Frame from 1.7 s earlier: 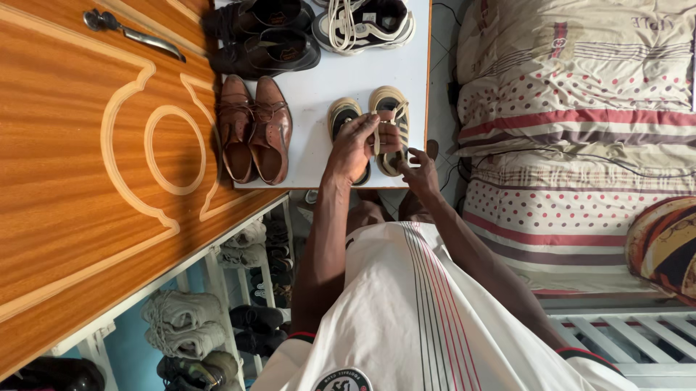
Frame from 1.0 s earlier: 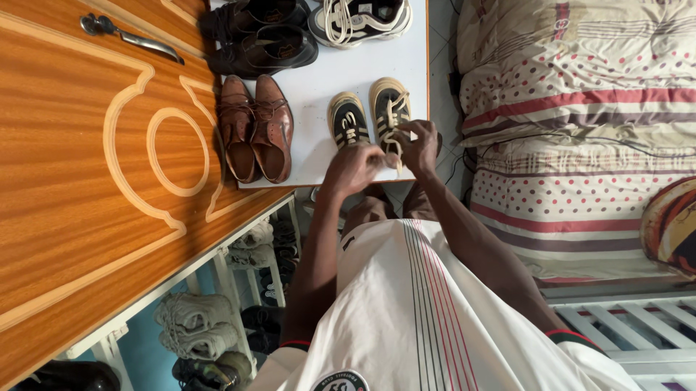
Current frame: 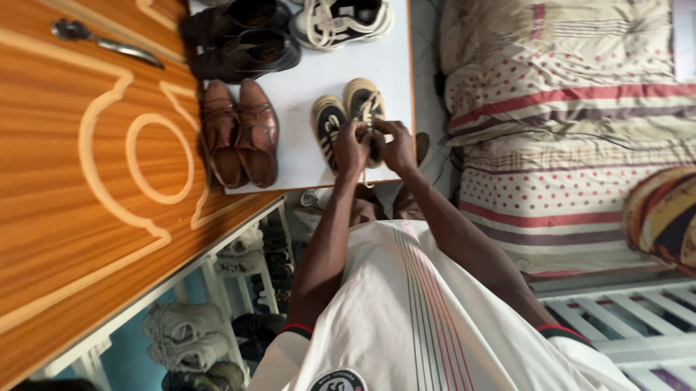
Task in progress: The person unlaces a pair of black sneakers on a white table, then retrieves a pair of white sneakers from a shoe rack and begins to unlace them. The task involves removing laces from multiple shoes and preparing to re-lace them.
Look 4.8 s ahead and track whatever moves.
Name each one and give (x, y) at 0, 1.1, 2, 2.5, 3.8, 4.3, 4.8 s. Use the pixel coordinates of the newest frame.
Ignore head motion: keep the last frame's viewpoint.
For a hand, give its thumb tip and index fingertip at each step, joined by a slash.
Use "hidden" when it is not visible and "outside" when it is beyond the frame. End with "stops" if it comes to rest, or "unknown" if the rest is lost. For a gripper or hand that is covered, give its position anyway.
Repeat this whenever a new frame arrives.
black sneaker with cream stripes: (367, 119) (367, 124) (368, 127) (368, 132) (375, 125) (377, 123) (380, 127)
cream shoelace: (368, 114) (369, 119) (368, 117) (345, 116) (369, 117) (374, 120) (383, 121)
left hand: (370, 131)/(362, 125) (358, 116)/(358, 113) (366, 127)/(376, 114) (310, 77)/(311, 74) (371, 147)/(370, 140) (372, 149)/(372, 142) (383, 133)/(379, 128)
right hand: (377, 133)/(378, 122) (386, 133)/(389, 129) (383, 141)/(385, 136) (384, 149)/(386, 141) (390, 144)/(382, 136) (390, 151)/(384, 145) (389, 150)/(392, 139)

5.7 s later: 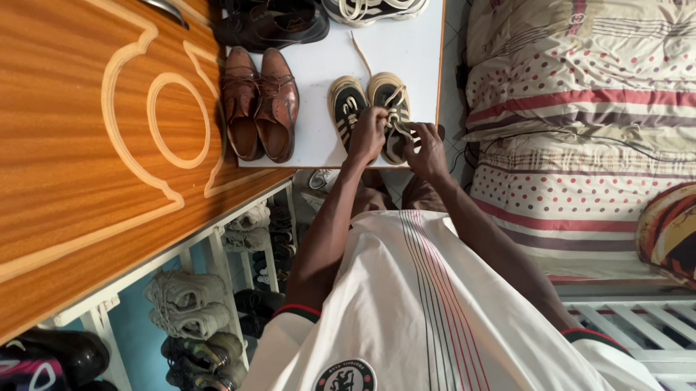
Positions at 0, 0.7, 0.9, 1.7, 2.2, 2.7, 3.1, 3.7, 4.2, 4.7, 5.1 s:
left hand: (387, 115)/(385, 110) (381, 140)/(378, 138) (383, 127)/(380, 119) (388, 120)/(387, 114) (393, 117)/(390, 115) (386, 114)/(385, 111) (399, 117)/(391, 113) (410, 96)/(403, 105) (396, 123)/(380, 81) (398, 128)/(367, 86) (395, 121)/(369, 81)
right hand: (412, 142)/(407, 125) (390, 115)/(388, 116) (393, 117)/(392, 115) (403, 125)/(402, 121) (402, 111)/(405, 107) (405, 120)/(405, 122) (396, 113)/(404, 109) (391, 129)/(400, 115) (407, 104)/(403, 109) (393, 125)/(397, 114) (422, 105)/(417, 106)

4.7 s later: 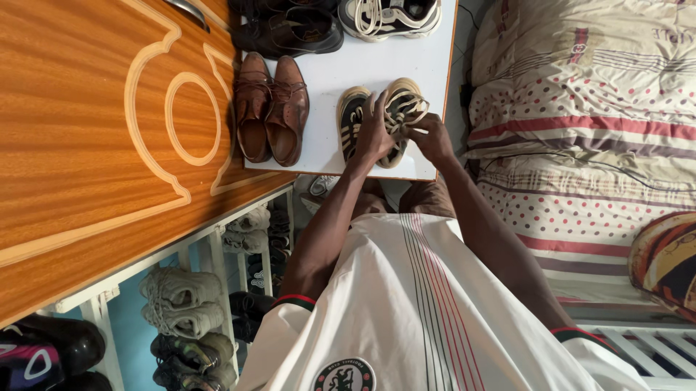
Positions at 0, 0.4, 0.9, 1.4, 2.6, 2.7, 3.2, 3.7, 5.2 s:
black sneaker with cream stripes: (399, 122) (398, 120) (397, 122) (399, 120) (401, 123) (402, 123) (402, 123) (405, 129) (406, 134)
cream shoelace: (406, 113) (411, 112) (412, 102) (381, 109) (401, 114) (406, 108) (400, 113) (407, 107) (416, 116)
left hand: (408, 135)/(381, 91) (406, 128)/(383, 87) (402, 119)/(375, 88) (353, 127)/(342, 115) (399, 122)/(394, 115) (407, 121)/(408, 113) (394, 111)/(392, 114) (407, 114)/(413, 106) (404, 120)/(414, 125)
right hand: (404, 131)/(407, 121) (433, 114)/(428, 114) (425, 96)/(422, 91) (401, 133)/(413, 129) (413, 132)/(418, 125) (412, 132)/(417, 125) (413, 132)/(415, 128) stops

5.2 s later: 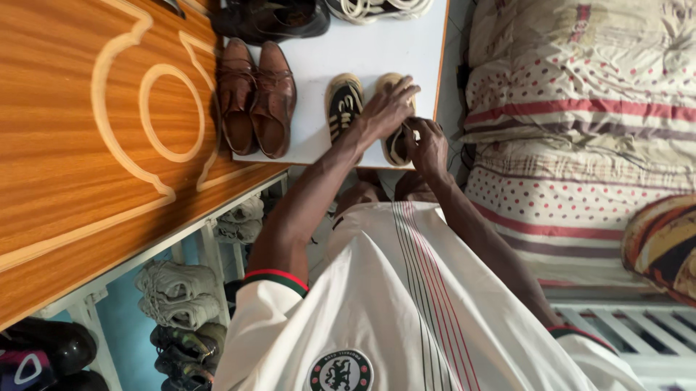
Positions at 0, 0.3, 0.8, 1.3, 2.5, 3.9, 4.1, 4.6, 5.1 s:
black sneaker with cream stripes: (398, 126) (400, 121) (396, 127) (397, 131) (397, 127) (392, 121) (387, 123) stops
cream shoelace: (408, 106) (405, 108) (399, 110) (399, 101) (402, 105) (403, 104) (398, 102) stops
left hand: (396, 110)/(405, 115) (400, 98)/(409, 98) (399, 91)/(410, 90) (405, 88)/(408, 86) (393, 123)/(395, 110) (400, 106)/(397, 104) (417, 106)/(411, 105) (391, 94)/(385, 86) (407, 103)/(404, 111)
right hand: (408, 128)/(409, 123) (407, 133)/(409, 125) (409, 136)/(409, 130) (406, 142)/(407, 134) (407, 115)/(409, 114) (407, 109)/(412, 101) (402, 119)/(405, 113) (398, 107)/(399, 98) (402, 107)/(403, 101)

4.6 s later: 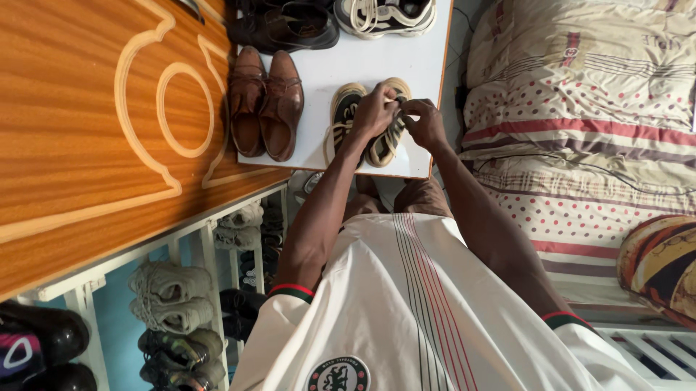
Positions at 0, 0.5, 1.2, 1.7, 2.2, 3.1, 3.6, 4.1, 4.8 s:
left hand: (397, 101)/(392, 94) (412, 109)/(410, 117) (398, 118)/(398, 106) (395, 106)/(393, 106) (393, 112)/(398, 118) (381, 131)/(375, 119) (382, 121)/(380, 116) (383, 121)/(379, 117) (387, 117)/(374, 117)
right hand: (404, 114)/(405, 105) (407, 114)/(408, 109) (415, 87)/(411, 88) (403, 126)/(411, 99) (397, 128)/(428, 106) (421, 89)/(424, 90) (411, 121)/(416, 115) (406, 98)/(409, 88) (417, 68)/(420, 66)

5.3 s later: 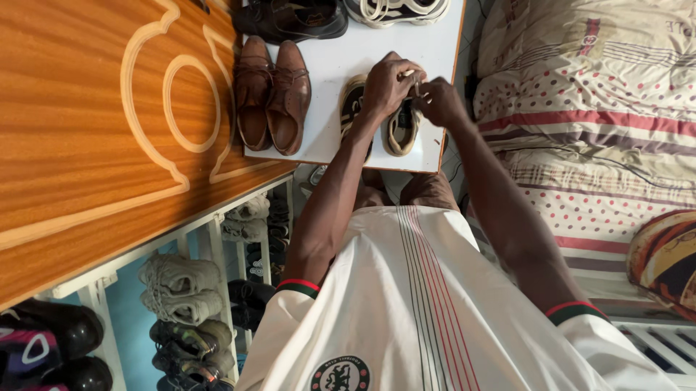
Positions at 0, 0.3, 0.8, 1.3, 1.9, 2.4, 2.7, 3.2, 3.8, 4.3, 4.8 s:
black sneaker with cream stripes: (403, 115) (402, 119) (405, 117) (401, 114) (401, 113) (404, 113) (405, 112) (403, 115) (410, 106) (421, 108) (412, 152)
cream shoelace: (413, 83) (416, 101) (432, 75) (399, 88) (399, 77) (411, 80) (430, 69) (424, 27) (441, 67) (419, 64) (465, 16)
left hand: (421, 78)/(417, 73) (409, 105)/(415, 62) (408, 107)/(411, 63) (418, 92)/(406, 86) (423, 92)/(417, 87) (407, 94)/(408, 55) (407, 107)/(406, 61) (405, 80)/(405, 81) (400, 69)/(390, 47) (404, 105)/(407, 84) (407, 144)/(412, 139)
right hand: (419, 92)/(422, 90) (424, 98)/(417, 99) (458, 48)/(452, 47) (420, 99)/(419, 84) (417, 93)/(421, 93) (428, 84)/(425, 86) (444, 63)/(444, 69) (455, 35)/(458, 26) (416, 78)/(422, 83) (421, 67)/(428, 74) outside

